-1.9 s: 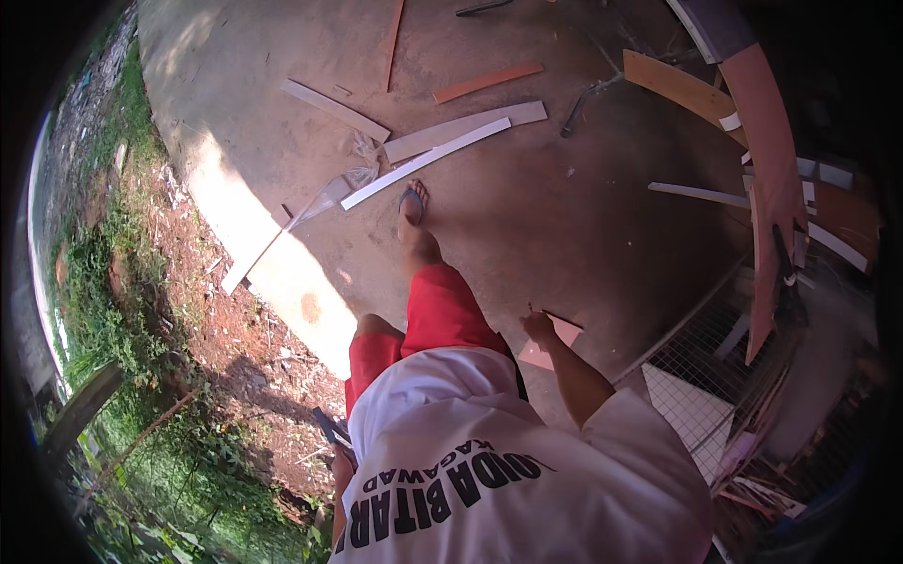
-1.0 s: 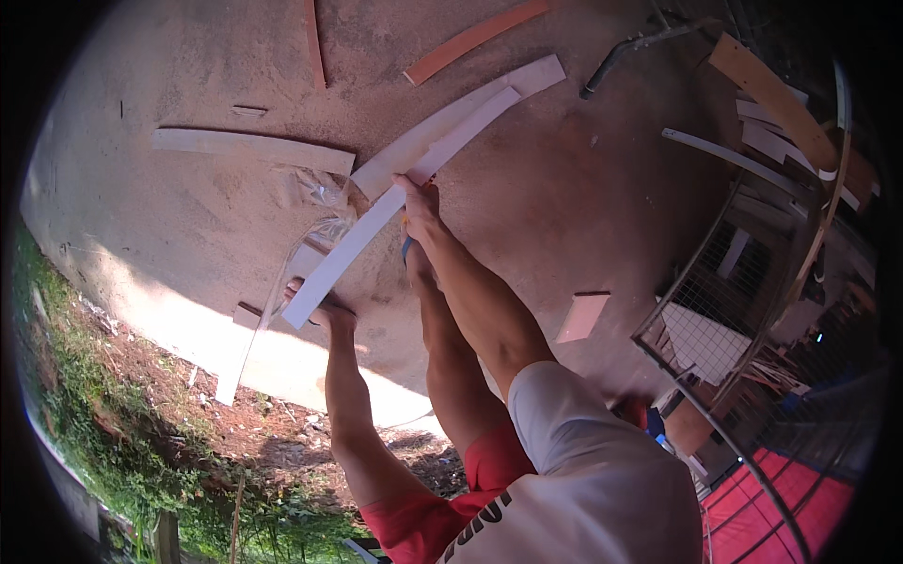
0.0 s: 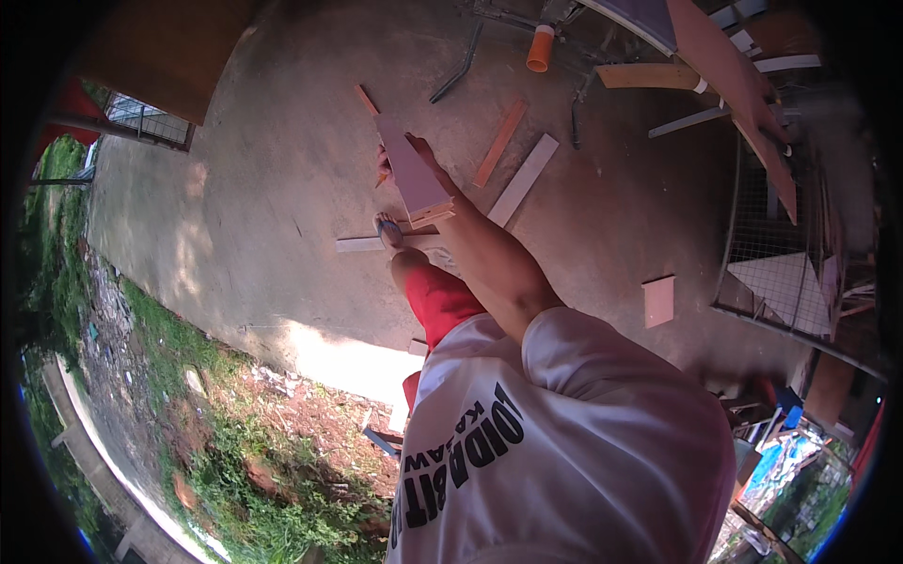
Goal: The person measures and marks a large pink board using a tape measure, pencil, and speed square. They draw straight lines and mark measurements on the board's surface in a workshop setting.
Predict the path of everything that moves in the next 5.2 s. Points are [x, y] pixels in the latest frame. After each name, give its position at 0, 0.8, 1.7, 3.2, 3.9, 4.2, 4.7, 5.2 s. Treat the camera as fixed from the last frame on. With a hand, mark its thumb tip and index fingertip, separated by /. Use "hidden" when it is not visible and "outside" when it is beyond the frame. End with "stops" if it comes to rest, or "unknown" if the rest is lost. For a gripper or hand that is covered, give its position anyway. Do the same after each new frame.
long white laminated wood strip: [405, 162] [235, 42] outside outside outside outside outside outside
black triangular speed square: [382, 441] [201, 289] [159, 102] outside outside outside outside [729, 23]
orange pencil: [381, 180] [228, 67] hidden outside hidden hidden hidden hidden
left hand: [365, 438]/[387, 452] [194, 287]/[210, 306] [157, 102]/[156, 117] outside outside unknown
right hand: [401, 129]/[384, 143] [253, 30]/[236, 39] outside outside outside outside outside outside/[683, 6]

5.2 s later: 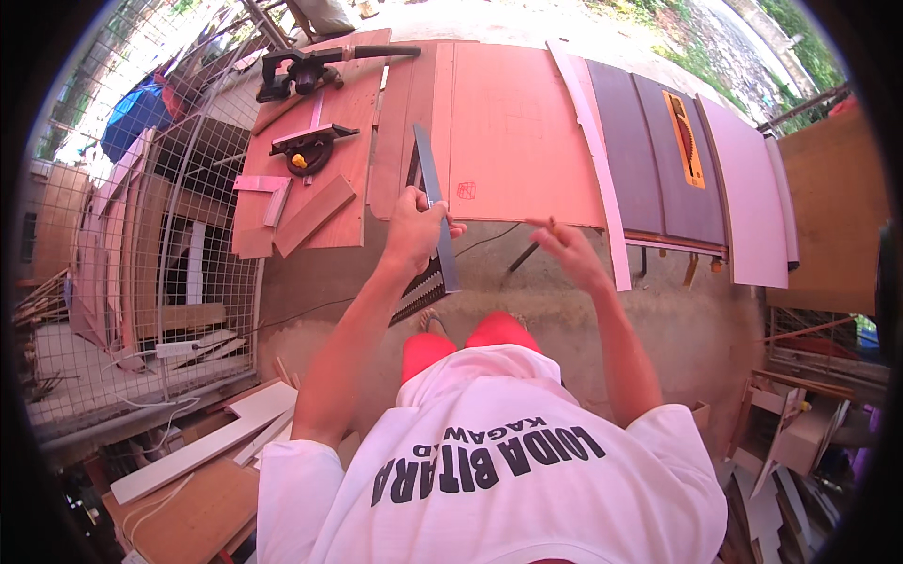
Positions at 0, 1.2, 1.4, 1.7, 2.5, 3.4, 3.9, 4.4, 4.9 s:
black triangular speed square: [427, 233] [435, 188] [425, 190] [408, 198] [425, 191] [489, 174] [493, 205] [504, 185] [501, 187]
orange pencil: hidden [468, 246] [432, 256] [440, 253] [459, 236] hidden hidden [587, 231] [551, 197]
left hand: [443, 203]/[432, 207] [406, 150]/[381, 154] [412, 163]/[408, 174] [411, 170]/[407, 159] [376, 179]/[378, 156] [480, 185]/[501, 199] [471, 221]/[481, 224] [474, 223]/[480, 225] [471, 200]/[466, 201]
right hand: [545, 226]/[543, 219] [449, 229]/[455, 234] [417, 239]/[428, 243] [431, 237]/[429, 244] [451, 222]/[445, 225] [485, 242]/[491, 237] [518, 262]/[526, 216] [535, 239]/[548, 215] [530, 201]/[533, 183]

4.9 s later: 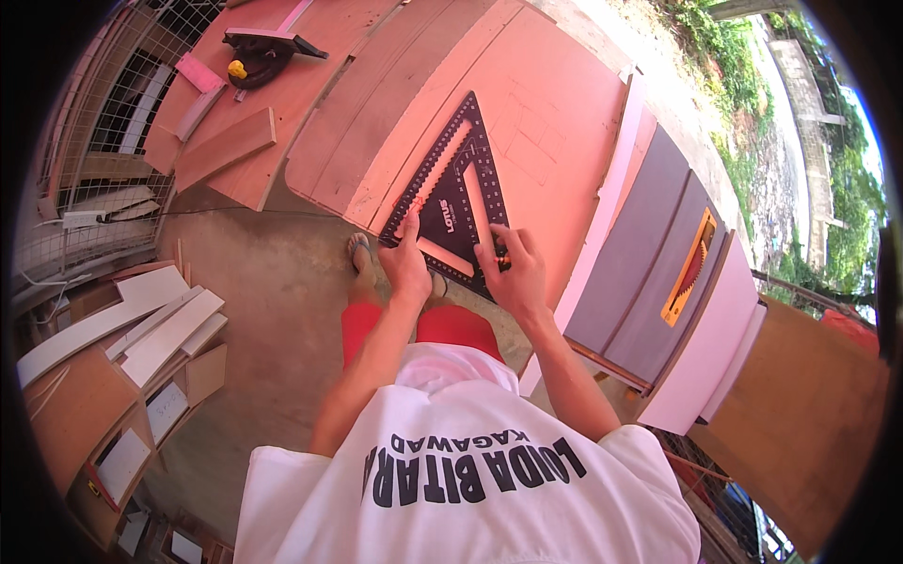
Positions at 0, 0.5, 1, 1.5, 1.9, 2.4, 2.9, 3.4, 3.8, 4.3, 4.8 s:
orange pencil: [504, 259] [503, 177] [510, 180] [508, 179] [509, 179] [515, 173] [475, 77] [458, 84] [456, 83] [462, 87] [473, 81]
left hand: [410, 212]/[407, 205] [408, 217]/[405, 216] [412, 221]/[411, 219] stops
right hand: [477, 252]/[494, 229] [484, 166]/[495, 141] [489, 169]/[497, 145] [491, 168]/[498, 144] [491, 168]/[497, 145] [496, 158]/[502, 137] [445, 61]/[468, 96] [426, 78]/[464, 96] [425, 78]/[462, 96] [430, 85]/[467, 101] [436, 81]/[466, 94]

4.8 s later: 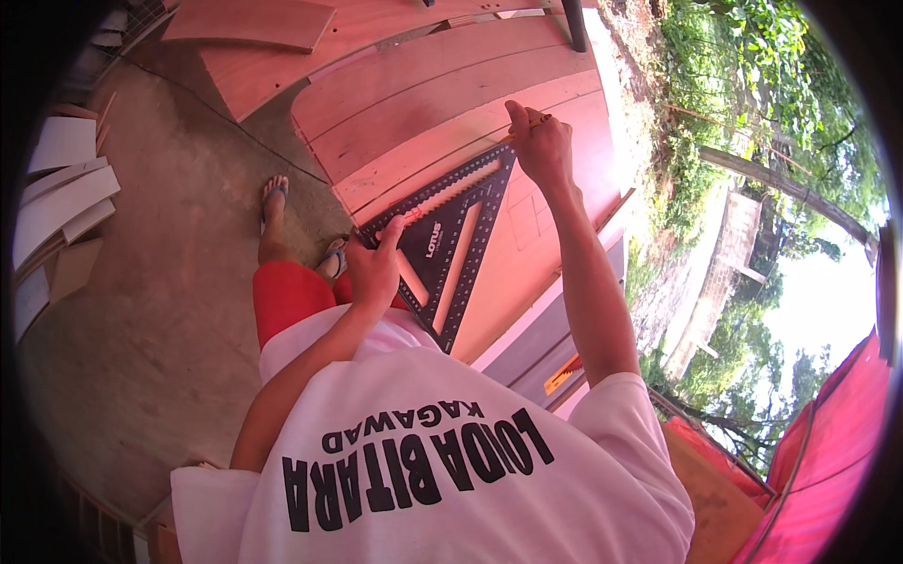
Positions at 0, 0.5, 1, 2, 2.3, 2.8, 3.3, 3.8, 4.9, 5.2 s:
long white laminated wood strip: [610, 235] [610, 235] [610, 235] [610, 235] [610, 235] [610, 235] [610, 235] [573, 312] [532, 314] [532, 314]
black triangular speed square: [443, 241] [446, 243] [444, 249] [441, 235] [431, 236] [533, 240] [707, 36] [635, 21] [639, 193] [622, 160]
orange pencil: [529, 127] [404, 192] [401, 194] [515, 221] [467, 247] [562, 235] [569, 293] [525, 346] [573, 262] [576, 261]
left hand: [397, 215]/[391, 213] [397, 222]/[392, 220] [397, 221]/[390, 224] [393, 211]/[385, 211] [379, 228]/[356, 256] [524, 319]/[529, 256] outside outside [704, 148]/[716, 178] [639, 108]/[638, 73]
right hand: [502, 105]/[509, 130] [374, 178]/[383, 188] [366, 185]/[378, 196] [509, 211]/[514, 216] [454, 249]/[476, 249] [538, 236]/[542, 220] [543, 273]/[566, 287] [511, 338]/[527, 348] [587, 238]/[565, 230] [580, 180]/[560, 178]

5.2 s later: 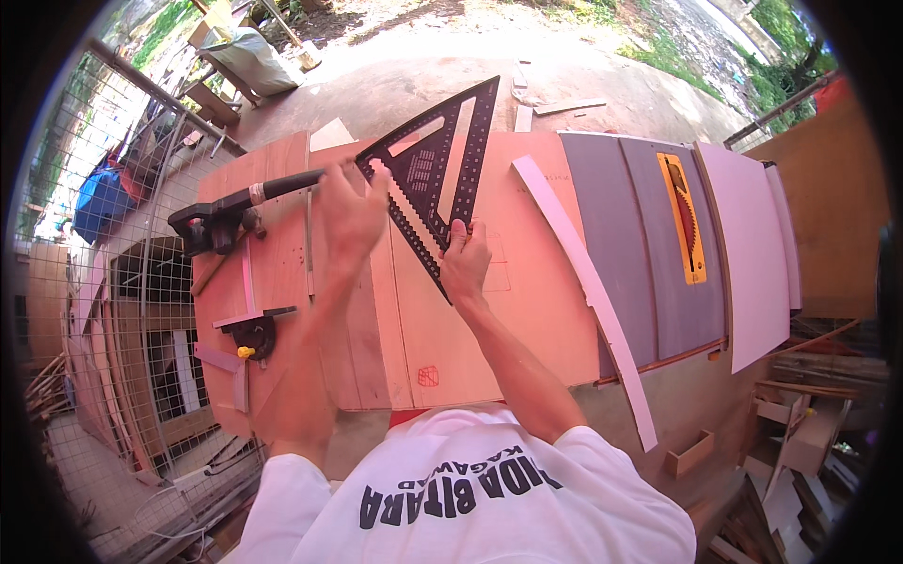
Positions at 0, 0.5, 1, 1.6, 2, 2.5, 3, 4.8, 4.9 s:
long white laminated wood strip: [590, 282] [590, 282] [547, 203] [567, 262] stops
black triangular speed square: [435, 172] [434, 172] [443, 173] [448, 179] [447, 178] [452, 178] [450, 180] [541, 376] [562, 408]
orange pencil: [525, 254] [544, 226] [558, 204] hidden hidden hidden hidden [579, 417] [588, 428]
left hand: [370, 167]/[338, 160] [399, 188]/[386, 182] [407, 203]/[390, 191] [459, 226]/[434, 208] [458, 230]/[437, 211] [460, 227]/[439, 212] [462, 228]/[438, 212] [396, 443]/[395, 412] [428, 486]/[422, 437]
right hand: [453, 218]/[452, 232] [484, 203]/[501, 189] [548, 213]/[552, 193] [468, 148]/[473, 124] [435, 140]/[438, 127] [427, 137]/[437, 129] [425, 139]/[434, 132] [554, 398]/[562, 396] [560, 446]/[573, 443]

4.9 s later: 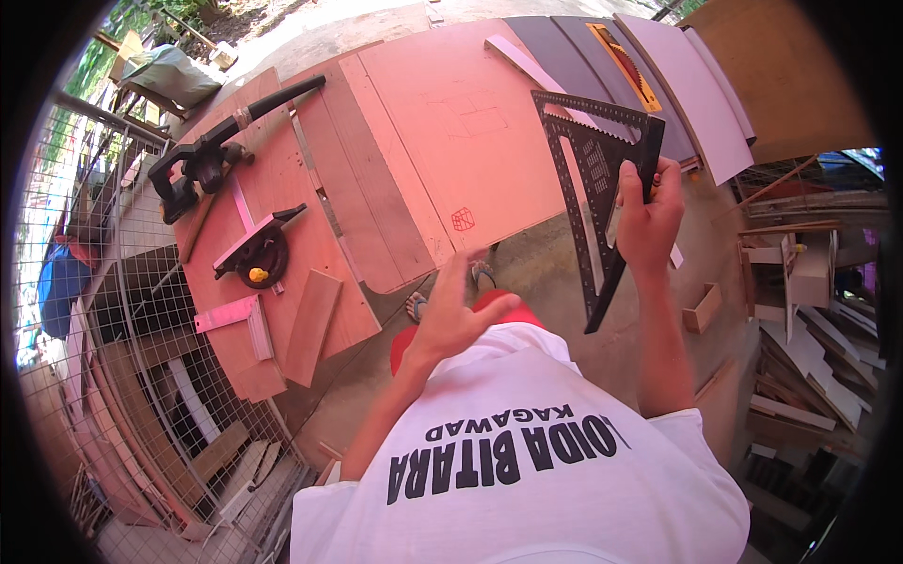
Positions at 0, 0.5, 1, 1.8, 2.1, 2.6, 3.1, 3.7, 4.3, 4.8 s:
long white laminated wood strip: [550, 87] [550, 87] [572, 147] [558, 125] [417, 156] [401, 175] [399, 178] [389, 182] stops
black triangular speed square: [602, 172] [525, 157] [506, 168] [555, 103] stops
orange pencil: [634, 166] [652, 233] [637, 231] [631, 258] [513, 251] [471, 300] [469, 289] [464, 286] [456, 286] [456, 286]
left hand: [514, 301]/[488, 248] [505, 273]/[498, 256] [476, 256]/[464, 248] [555, 178]/[532, 167] [456, 187]/[415, 176] [426, 185]/[385, 156] [406, 156]/[381, 135] [398, 152]/[376, 132] stops
right hand: [625, 162]/[632, 166] [632, 233]/[651, 217] [629, 232]/[641, 224] [611, 257]/[622, 231] [494, 266]/[506, 238] [453, 308]/[472, 271] [454, 288]/[466, 258] stops

